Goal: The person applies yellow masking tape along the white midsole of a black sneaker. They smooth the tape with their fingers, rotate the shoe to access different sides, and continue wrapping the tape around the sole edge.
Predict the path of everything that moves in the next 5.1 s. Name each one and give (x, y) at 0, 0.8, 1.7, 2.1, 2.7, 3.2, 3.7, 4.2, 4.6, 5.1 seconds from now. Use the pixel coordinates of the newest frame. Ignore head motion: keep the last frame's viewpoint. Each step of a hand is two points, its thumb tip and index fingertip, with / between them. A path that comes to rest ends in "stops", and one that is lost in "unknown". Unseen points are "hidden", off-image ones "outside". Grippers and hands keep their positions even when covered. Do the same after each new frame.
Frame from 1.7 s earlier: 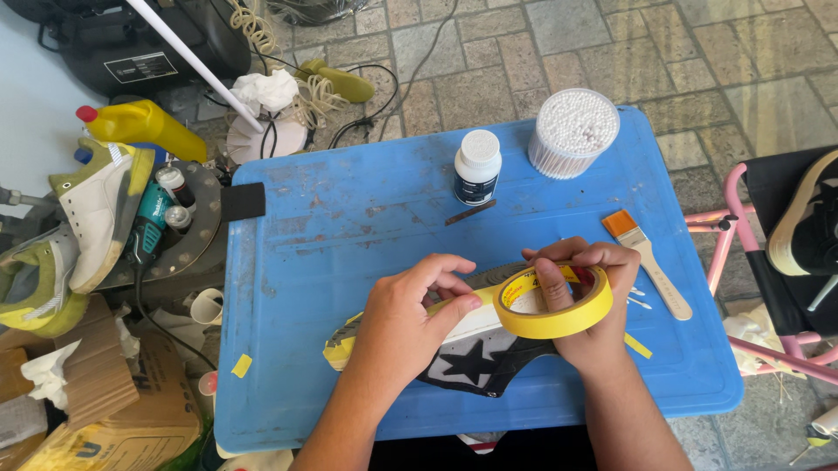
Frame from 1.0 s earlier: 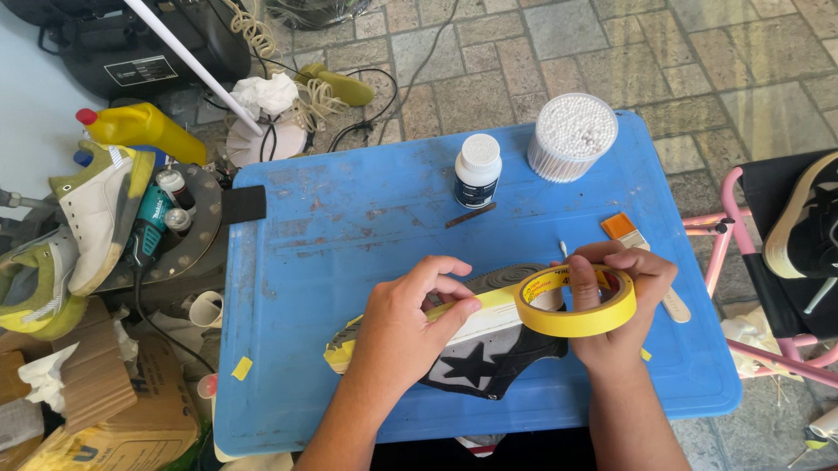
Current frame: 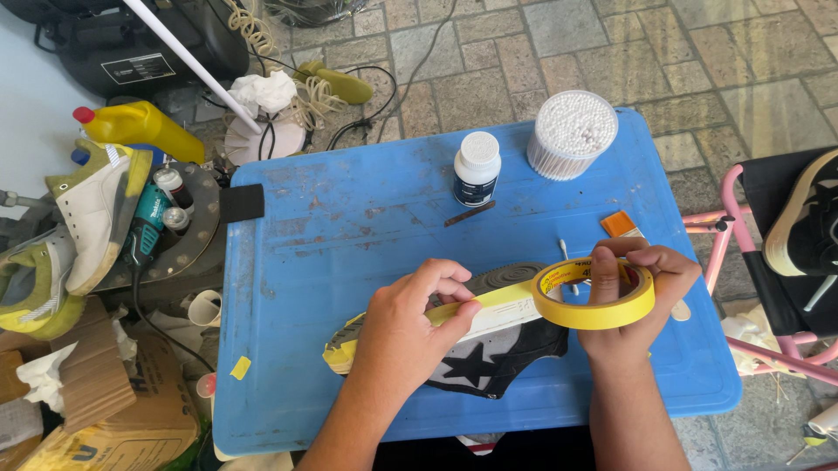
left hand: (476, 303)/(460, 279) (475, 313)/(459, 271) (476, 306)/(474, 289) (484, 300)/(482, 288) (488, 302)/(482, 292) (487, 303)/(482, 293) (484, 304)/(479, 294) (489, 304)/(478, 284) (497, 304)/(480, 286) (493, 300)/(485, 290)
right hand: (602, 254)/(638, 262) (600, 258)/(632, 252) (601, 259)/(590, 255) (604, 257)/(600, 252) (618, 254)/(615, 247) (623, 252)/(619, 246) (620, 253)/(616, 247) stops

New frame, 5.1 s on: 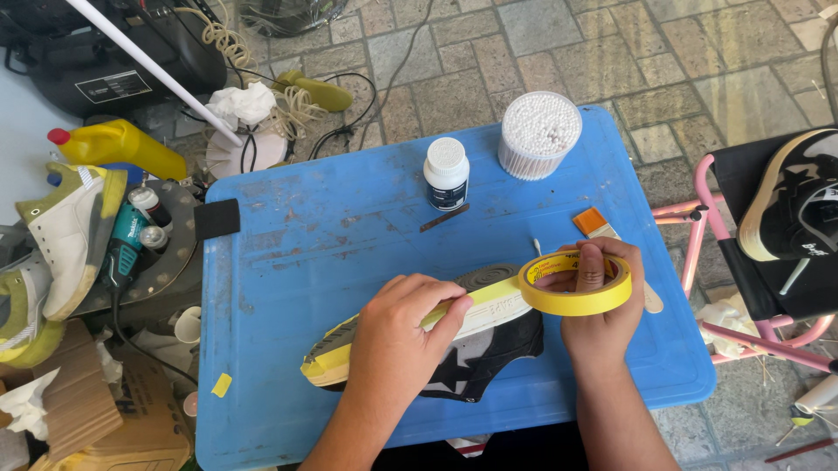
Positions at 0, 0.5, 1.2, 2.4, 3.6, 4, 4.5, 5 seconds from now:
yellow masking tape roll: (575, 283) (576, 282) (577, 281) (580, 286) stops
left hand: (467, 302)/(459, 293) (475, 303)/(461, 297) (481, 300)/(463, 299) (492, 303)/(461, 304) (493, 299)/(462, 302) (494, 300)/(463, 303) (493, 299)/(462, 301) (486, 300)/(458, 301)
right hand: (591, 250)/(585, 246) (593, 251)/(587, 246) (594, 250)/(590, 246) (575, 260)/(594, 249) (586, 261)/(610, 255) stops

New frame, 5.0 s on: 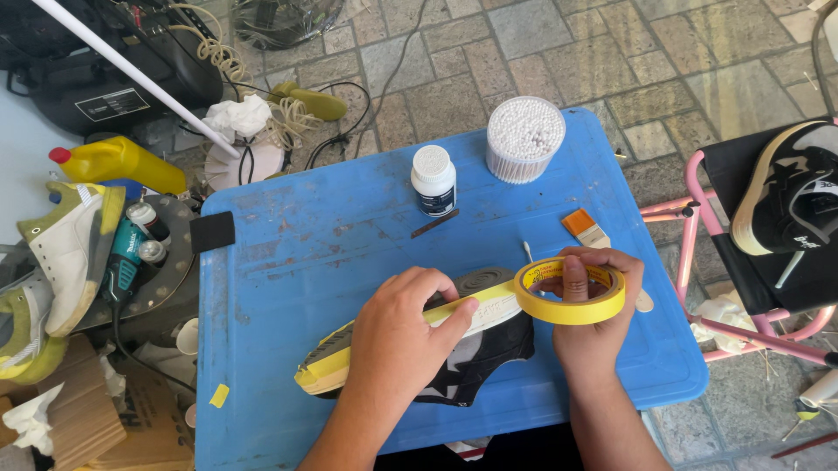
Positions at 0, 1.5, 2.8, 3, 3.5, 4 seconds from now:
yellow masking tape roll: (571, 292) (574, 290) (525, 316) stops
black sneaker with white midsole: (420, 341) (416, 345) (364, 356) stops
left hand: (472, 305)/(445, 306) (443, 317)/(440, 305) (425, 400)/(422, 324) (425, 399)/(421, 322) (425, 400)/(427, 318) (425, 401)/(432, 317)
right hand: (572, 262)/(591, 256) (555, 265)/(591, 253) (513, 304)/(521, 295) stops

